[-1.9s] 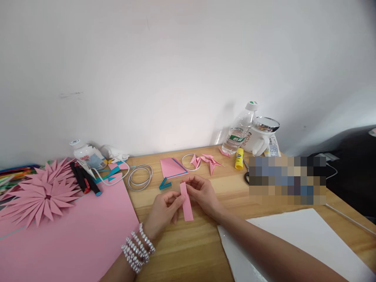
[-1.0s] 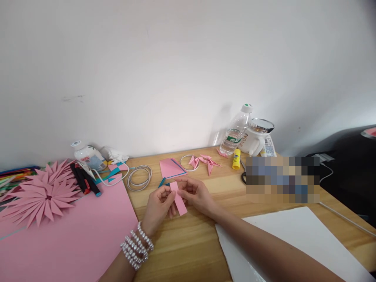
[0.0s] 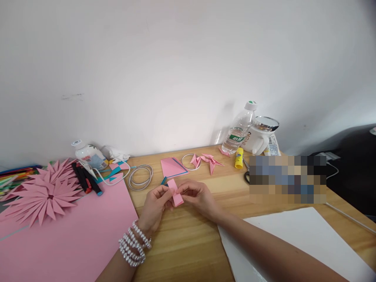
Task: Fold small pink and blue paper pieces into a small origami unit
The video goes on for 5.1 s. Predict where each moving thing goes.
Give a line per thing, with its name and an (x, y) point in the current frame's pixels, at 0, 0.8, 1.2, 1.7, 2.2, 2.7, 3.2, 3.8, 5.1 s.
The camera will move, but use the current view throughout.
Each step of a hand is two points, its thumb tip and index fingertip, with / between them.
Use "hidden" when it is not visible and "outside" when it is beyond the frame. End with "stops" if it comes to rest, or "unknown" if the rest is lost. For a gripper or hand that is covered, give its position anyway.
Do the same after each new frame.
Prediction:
left hand: (177, 190)/(175, 196) (176, 188)/(177, 187) (178, 192)/(177, 188) (176, 191)/(176, 189) (174, 191)/(175, 189) (174, 192)/(176, 189) (173, 191)/(175, 190) (173, 192)/(175, 191) (178, 194)/(179, 197)
right hand: (178, 198)/(177, 195) (178, 196)/(181, 196) (179, 194)/(181, 191) (180, 193)/(181, 189) (181, 192)/(181, 191) (182, 191)/(182, 189) (181, 192)/(182, 190) (182, 193)/(181, 189) (180, 196)/(184, 199)

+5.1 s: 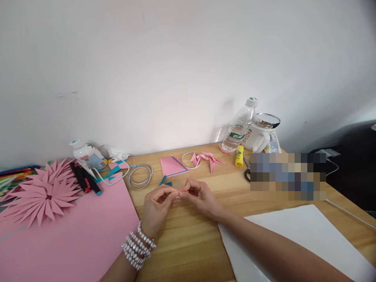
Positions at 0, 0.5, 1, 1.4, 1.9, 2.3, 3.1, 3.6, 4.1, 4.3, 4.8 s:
left hand: (178, 193)/(179, 196) (174, 188)/(173, 190) (177, 191)/(176, 198) (178, 191)/(177, 199) (180, 193)/(178, 202) (179, 193)/(180, 199) (178, 190)/(178, 193) (176, 191)/(175, 196) (174, 188)/(172, 187) (175, 187)/(174, 186) (178, 189)/(179, 186)
right hand: (179, 195)/(184, 198) (180, 191)/(183, 191) (180, 189)/(182, 192) (181, 189)/(185, 192) (181, 187)/(185, 191) (178, 199)/(181, 194) (178, 192)/(181, 197) (177, 195)/(184, 200) (178, 197)/(176, 188) (177, 199)/(174, 189) (176, 206)/(174, 188)

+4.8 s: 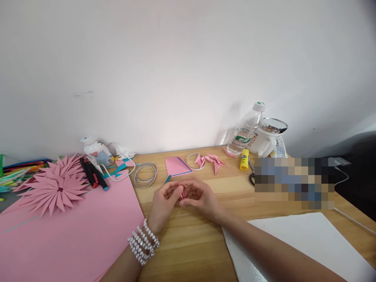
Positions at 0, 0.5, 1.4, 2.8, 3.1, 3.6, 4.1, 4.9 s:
left hand: (183, 188)/(184, 185) (182, 188)/(183, 184) (186, 191)/(185, 194) (184, 191)/(184, 192) (184, 192)/(183, 194) (180, 190)/(180, 191) (183, 191)/(183, 194) (182, 188)/(182, 186)
right hand: (181, 204)/(179, 187) (187, 188)/(182, 185) (184, 196)/(179, 191) (184, 192)/(184, 192) (185, 194)/(187, 198) (186, 188)/(183, 192) (185, 199)/(185, 192) (186, 191)/(182, 191)

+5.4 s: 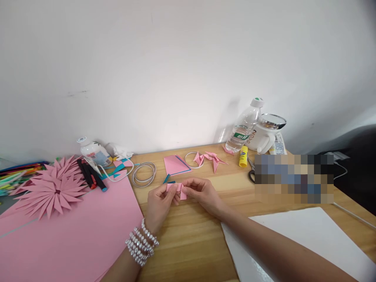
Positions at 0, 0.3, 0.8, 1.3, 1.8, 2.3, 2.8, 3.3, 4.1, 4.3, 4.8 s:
left hand: (178, 186)/(180, 196) (179, 186)/(180, 196) (184, 191)/(183, 189) (185, 192)/(184, 191) (186, 192)/(185, 190) (183, 191)/(183, 189) (183, 191)/(183, 190) (184, 196)/(185, 197) (186, 196)/(185, 196) (186, 192)/(184, 191) (176, 192)/(187, 187)

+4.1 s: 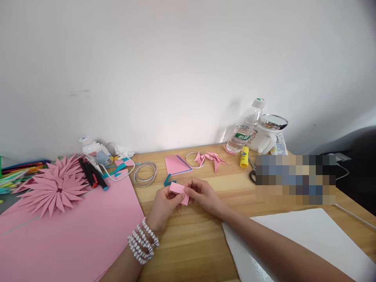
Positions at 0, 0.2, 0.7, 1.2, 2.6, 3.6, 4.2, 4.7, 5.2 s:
left hand: (187, 195)/(186, 196) (187, 192)/(185, 191) (177, 192)/(188, 187) (179, 191)/(186, 192) (183, 188)/(182, 190) (180, 186)/(180, 189) (182, 188)/(180, 191) (184, 191)/(179, 188) (183, 188)/(179, 183)

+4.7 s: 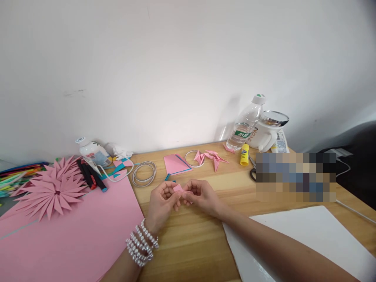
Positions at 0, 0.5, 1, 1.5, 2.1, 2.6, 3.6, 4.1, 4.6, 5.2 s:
small pink paper strip: (180, 190) (180, 188) (178, 193) (181, 189) (177, 188) (194, 177) (188, 172) stops
small blue paper strip: (169, 178) (169, 178) (169, 178) (169, 178) (169, 178) (168, 181) (184, 186) (177, 186) (177, 189) (178, 185)
left hand: (183, 192)/(178, 188) (182, 189)/(178, 183) (184, 192)/(180, 191) (180, 187)/(179, 186) (179, 188)/(174, 184) (166, 185)/(168, 182) (183, 191)/(182, 178) (179, 185)/(178, 179) (180, 188)/(177, 181) (182, 189)/(177, 185)
right hand: (181, 195)/(185, 196) (182, 192)/(183, 192) (181, 199)/(186, 195) (182, 194)/(184, 195) (183, 188)/(185, 188) (194, 174)/(193, 172) (187, 186)/(185, 183) (187, 192)/(182, 187) (181, 195)/(178, 194) (183, 188)/(183, 187)

